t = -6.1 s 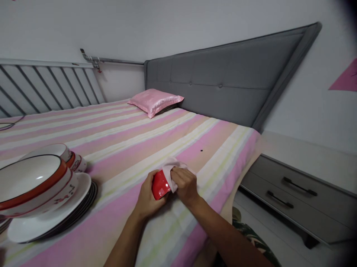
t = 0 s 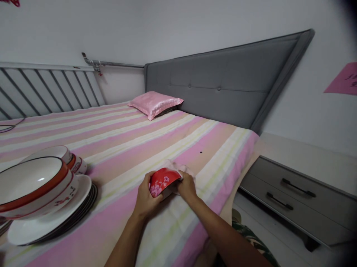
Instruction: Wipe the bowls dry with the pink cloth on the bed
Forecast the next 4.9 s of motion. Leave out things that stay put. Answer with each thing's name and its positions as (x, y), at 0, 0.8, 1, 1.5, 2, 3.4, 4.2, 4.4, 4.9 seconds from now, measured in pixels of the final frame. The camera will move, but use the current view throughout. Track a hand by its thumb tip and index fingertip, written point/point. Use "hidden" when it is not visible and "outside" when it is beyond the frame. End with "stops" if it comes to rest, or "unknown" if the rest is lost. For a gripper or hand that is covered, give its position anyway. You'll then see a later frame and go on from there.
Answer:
small red floral bowl: (165, 182) (157, 186) (157, 186) (162, 183) (161, 185) (158, 177) (164, 176) stops
pale pink cloth: (178, 169) (170, 176) (170, 175) (173, 169) (180, 176) (169, 179) (175, 184) (178, 182) (183, 172)
left hand: (161, 192)/(158, 174) (161, 187)/(157, 173) (162, 188)/(158, 173) (159, 189)/(157, 173) (153, 182)/(151, 175) (153, 175)/(150, 176) (161, 178)/(154, 176) stops

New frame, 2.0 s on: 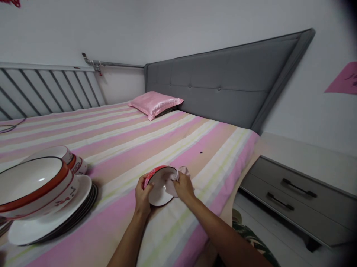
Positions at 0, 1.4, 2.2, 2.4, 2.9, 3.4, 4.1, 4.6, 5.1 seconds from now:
small red floral bowl: (161, 185) (159, 177) (165, 176) (165, 176) (164, 179) stops
pale pink cloth: (180, 176) (169, 179) (175, 184) (178, 182) (184, 172) (180, 174) (179, 180) (178, 185) (174, 180)
left hand: (153, 182)/(151, 175) (153, 175)/(151, 176) (162, 178)/(154, 176) (161, 178)/(154, 177) (163, 178)/(156, 176) (162, 179)/(157, 177) (163, 178)/(157, 178) (163, 179)/(156, 176) (167, 181)/(158, 175)
right hand: (174, 180)/(171, 175) (176, 167)/(172, 166) (169, 172)/(151, 191) (162, 187)/(160, 200) (170, 187)/(166, 184) (169, 188)/(163, 186) (165, 192)/(167, 199) (167, 196)/(172, 196) (175, 175)/(173, 172)

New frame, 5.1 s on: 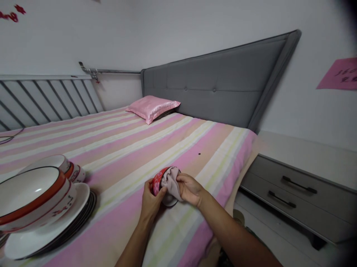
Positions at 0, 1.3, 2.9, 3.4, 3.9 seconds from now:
pale pink cloth: (172, 184) (178, 190) hidden (186, 178) (188, 180)
right hand: (173, 179)/(170, 176) (169, 202)/(166, 205) unknown

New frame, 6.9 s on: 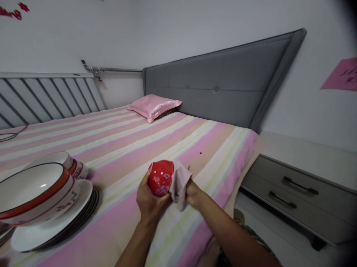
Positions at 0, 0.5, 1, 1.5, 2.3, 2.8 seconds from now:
small red floral bowl: (161, 178) (168, 182) (171, 179) (156, 197) (165, 200) (164, 199)
pale pink cloth: (180, 183) (181, 188) (186, 185) (173, 190) (175, 189) (171, 189)
left hand: (167, 189)/(148, 172) (171, 195)/(167, 175) (176, 195)/(152, 169) (150, 178)/(155, 177) (156, 178)/(155, 187) (155, 178)/(156, 181)
right hand: (174, 170)/(170, 174) (179, 165)/(175, 168) (182, 164)/(179, 164) (163, 190)/(163, 180) (167, 182)/(165, 176) (162, 188)/(171, 173)

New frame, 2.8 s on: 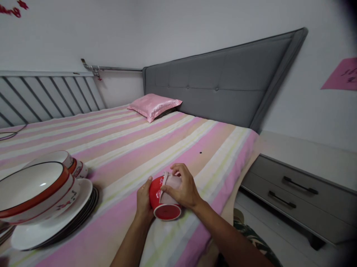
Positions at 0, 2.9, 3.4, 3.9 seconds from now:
pale pink cloth: (172, 188) (154, 174) (157, 182) (168, 195)
right hand: (162, 187)/(171, 173) (181, 175)/(169, 170) (170, 180)/(170, 185) (169, 180)/(172, 188)

